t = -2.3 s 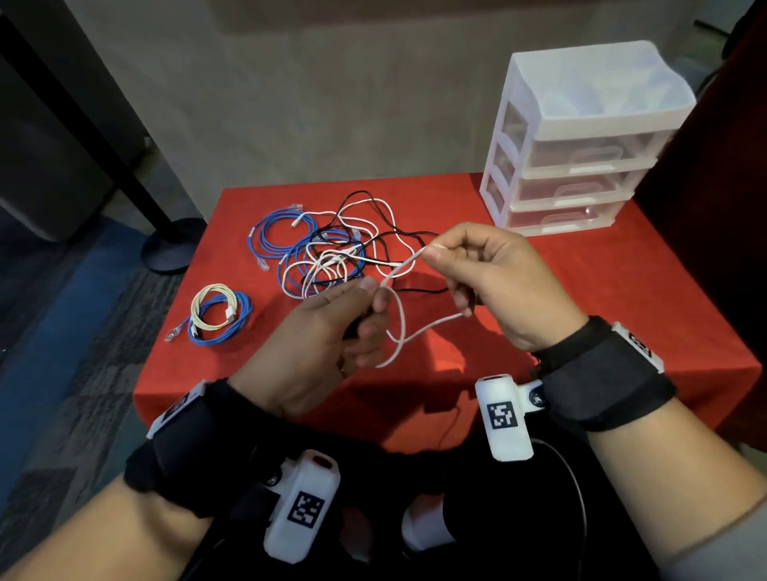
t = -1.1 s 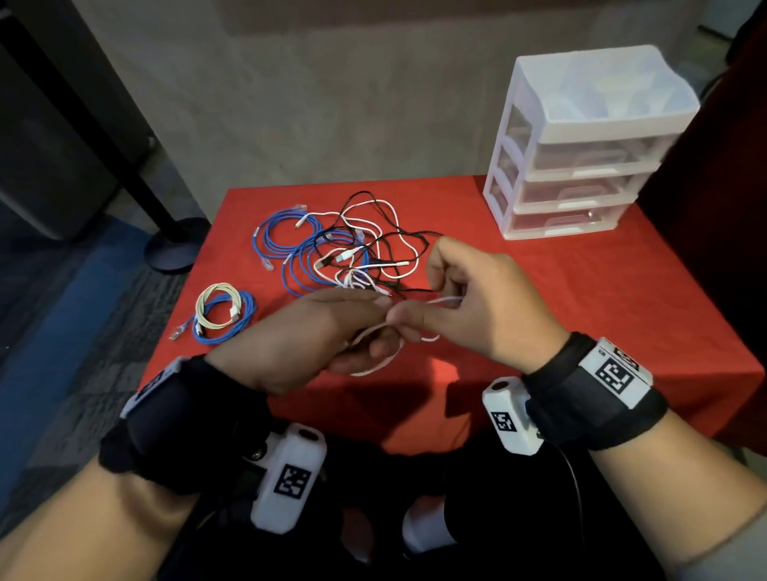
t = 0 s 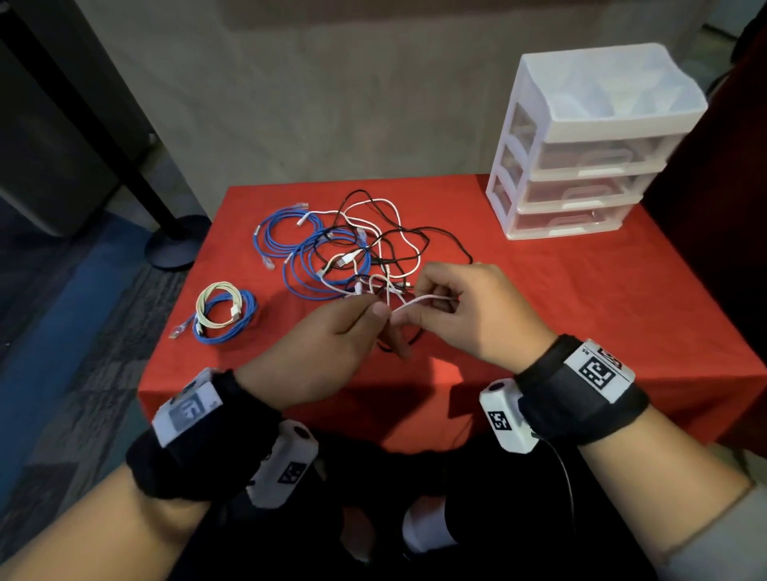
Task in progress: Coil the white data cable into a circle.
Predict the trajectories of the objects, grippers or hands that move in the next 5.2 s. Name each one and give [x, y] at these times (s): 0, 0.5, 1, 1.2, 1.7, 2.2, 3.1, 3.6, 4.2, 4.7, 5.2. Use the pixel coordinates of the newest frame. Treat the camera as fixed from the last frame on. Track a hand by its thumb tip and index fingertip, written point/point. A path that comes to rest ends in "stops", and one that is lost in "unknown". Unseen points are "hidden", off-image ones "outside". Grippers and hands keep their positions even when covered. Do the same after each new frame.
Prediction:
white data cable: [405, 304] [341, 283] [407, 311] [389, 324] [403, 318] [393, 309] [398, 301] [370, 295] [400, 296] [409, 290] [394, 284]
left hand: [387, 301]/[403, 342] [310, 220]/[322, 238] [380, 285]/[389, 328] [388, 295]/[407, 347] [377, 283]/[391, 318] [366, 275]/[384, 306] [367, 263]/[384, 297] [339, 250]/[357, 274] [367, 259]/[390, 286] [368, 251]/[393, 278] [356, 251]/[379, 266]
right hand: [392, 311]/[427, 308] [391, 306]/[390, 322] [383, 326]/[405, 322] [391, 307]/[402, 297] [399, 300]/[395, 317] [422, 288]/[421, 289] [384, 324]/[377, 314] [427, 303]/[427, 305] [419, 288]/[412, 283] [407, 321]/[407, 299] [413, 319]/[409, 319]

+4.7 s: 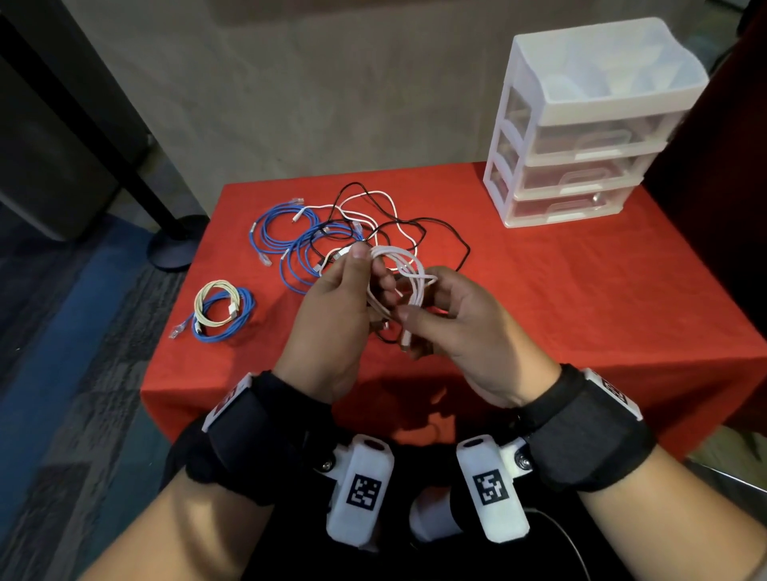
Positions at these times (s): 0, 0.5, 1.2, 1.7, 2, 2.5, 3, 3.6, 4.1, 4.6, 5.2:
white data cable: [401, 281] [390, 276] [408, 281] [417, 278] [426, 282] [449, 277] [432, 293] [414, 313] [230, 295] [210, 297] [200, 303]
white data cable: [367, 279] [367, 279] [367, 279] [367, 279] [367, 279] [367, 279] [367, 279] [367, 279] [367, 279] [367, 279] [369, 296]
left hand: [359, 243]/[385, 269] [347, 244]/[370, 258] [368, 255]/[399, 278] [385, 245]/[416, 264] [398, 253]/[425, 273] [416, 253]/[429, 272] [401, 279]/[409, 281] [397, 308]/[394, 315] [226, 284]/[223, 310] [212, 285]/[201, 283] [354, 321]/[356, 324]
right hand: [401, 313]/[400, 290] [407, 311]/[403, 311] [418, 293]/[402, 282] [418, 299]/[409, 275] [419, 306]/[417, 274] [410, 318]/[421, 285] [427, 281]/[423, 270] [424, 286]/[412, 284] [416, 317]/[408, 322] [407, 317]/[406, 321] [402, 296]/[398, 305]

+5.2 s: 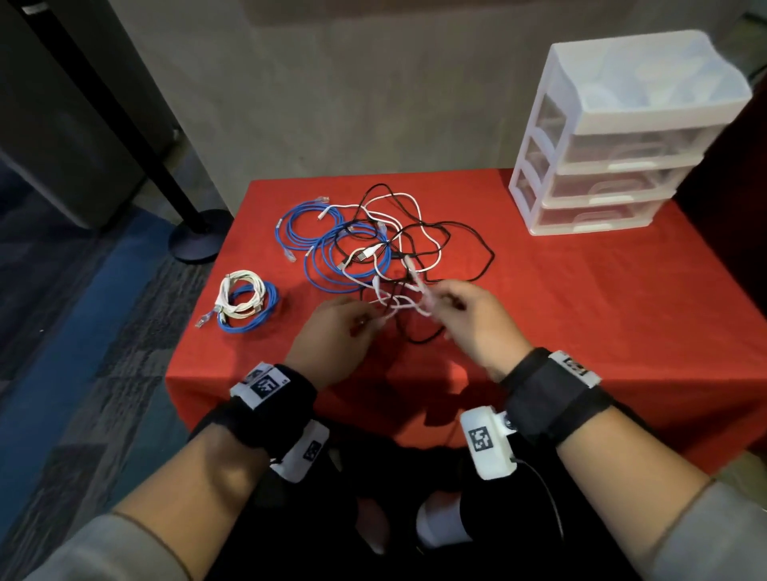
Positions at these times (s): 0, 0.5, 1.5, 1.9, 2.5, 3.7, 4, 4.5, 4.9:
white data cable: [401, 296] [388, 271] [295, 235] [333, 234] [278, 250] [401, 259] [425, 237] [418, 258] [404, 270]
black cable: [422, 249] [422, 249] [447, 262] [446, 264] [472, 261] [417, 246] stops
left hand: [379, 320]/[379, 323] [318, 236]/[325, 243] [166, 104]/[192, 124] [257, 134]/[281, 148] [154, 142]/[178, 158] [260, 210]/[276, 213] [413, 228]/[433, 251] [410, 229]/[416, 230] [388, 233]/[407, 234]
right hand: [427, 298]/[423, 306] [462, 258]/[460, 238] [538, 254]/[532, 261] [471, 257]/[479, 230] [540, 237]/[522, 243] [503, 239]/[495, 237] [447, 265]/[436, 272] [434, 251]/[424, 262] [440, 241]/[431, 264]

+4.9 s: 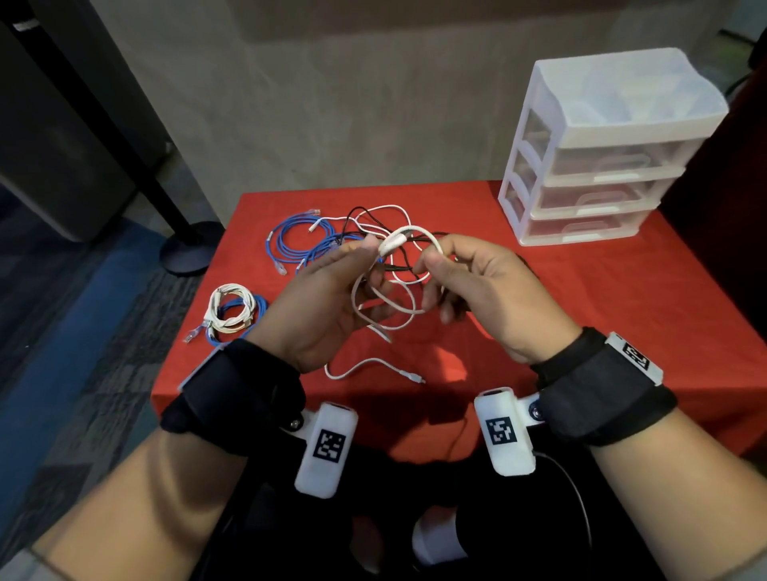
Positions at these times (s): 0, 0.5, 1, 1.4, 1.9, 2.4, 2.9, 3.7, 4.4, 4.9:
white data cable: [391, 285] [394, 319] [408, 312] [400, 313] [402, 315] [399, 319] [412, 340] [441, 329] [434, 316] [426, 326]
left hand: [377, 246]/[396, 247] [381, 254]/[394, 255] [390, 254]/[396, 249] [392, 254]/[406, 242] [400, 269]/[402, 245] [386, 257]/[372, 261] [370, 251]/[366, 273] [396, 255]/[400, 291] [385, 266]/[403, 295] [403, 278]/[414, 305]
right hand: [429, 254]/[420, 277] [422, 285]/[404, 290] [442, 243]/[432, 258] [439, 252]/[435, 266] [438, 245]/[426, 255] [415, 265]/[408, 250] [402, 282]/[393, 274] [413, 276]/[408, 275] [431, 267]/[430, 291] [413, 264]/[413, 286]

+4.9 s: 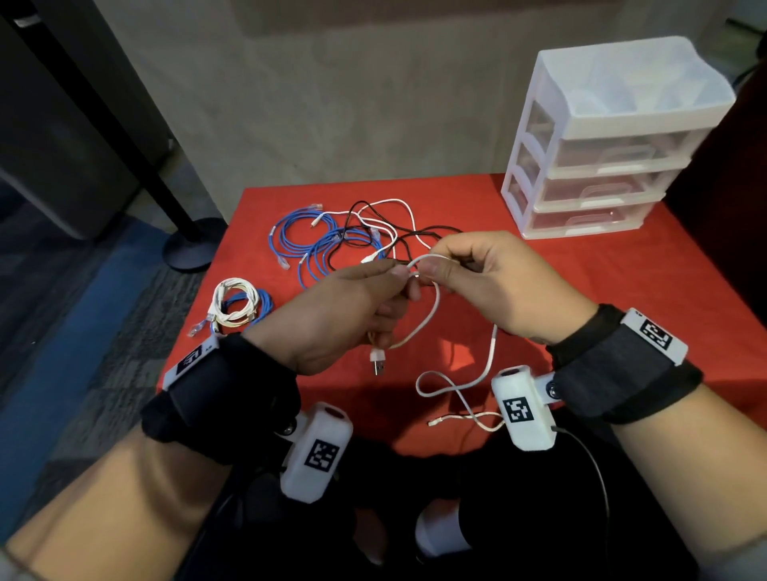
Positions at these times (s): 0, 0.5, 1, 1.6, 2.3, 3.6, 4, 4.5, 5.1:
white data cable: [429, 317] [382, 287] [417, 324] [377, 264] [418, 265] [378, 272] [368, 267] [405, 266] [412, 280]
left hand: [406, 269]/[417, 297] [340, 224]/[347, 228] [396, 264]/[401, 291] [355, 225]/[367, 233] [391, 259]/[412, 289] [347, 236]/[362, 248] [340, 235]/[354, 248] [373, 246]/[384, 258] [384, 255]/[397, 267]
right hand: [416, 255]/[416, 278] [408, 317]/[394, 323] [410, 295]/[423, 292] [413, 306]/[388, 291] [418, 253]/[416, 262] [415, 335]/[415, 328] [419, 347]/[415, 360] [448, 263]/[452, 270] [441, 254]/[436, 256]

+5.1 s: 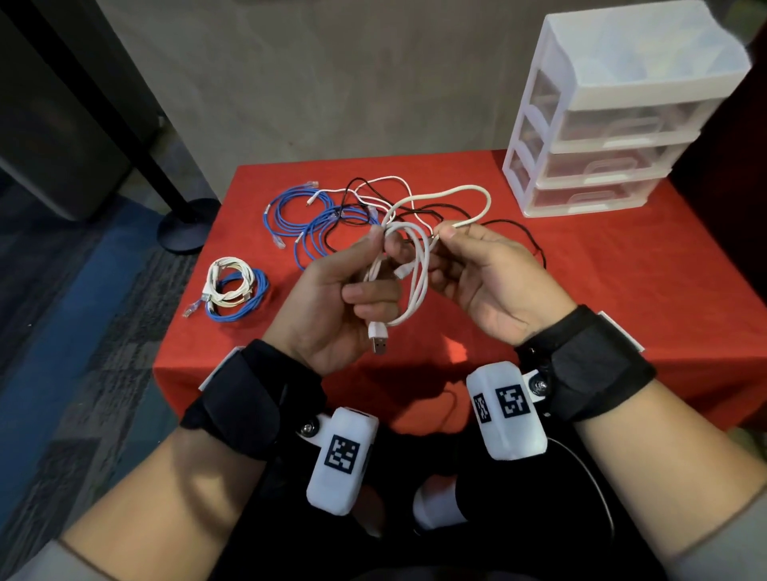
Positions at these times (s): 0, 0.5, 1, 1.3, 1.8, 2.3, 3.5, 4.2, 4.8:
white data cable: [411, 258] [414, 254] [345, 214] [385, 234] [401, 240] [388, 255] [426, 294] [423, 304] [415, 302]
left hand: [382, 231]/[396, 243] [389, 222]/[401, 246] [311, 178]/[325, 195] [355, 203]/[367, 212] [372, 217]/[387, 229] [355, 227]/[379, 243] [399, 264]/[415, 294] [405, 265]/[415, 297] [397, 262]/[398, 293]
right hand: [441, 231]/[436, 232] [427, 238]/[403, 258] [445, 300]/[451, 300] [447, 286]/[448, 286] [437, 272]/[449, 258] [424, 295]/[412, 269] [419, 282]/[414, 283] [423, 264]/[423, 306] [432, 292]/[411, 256]

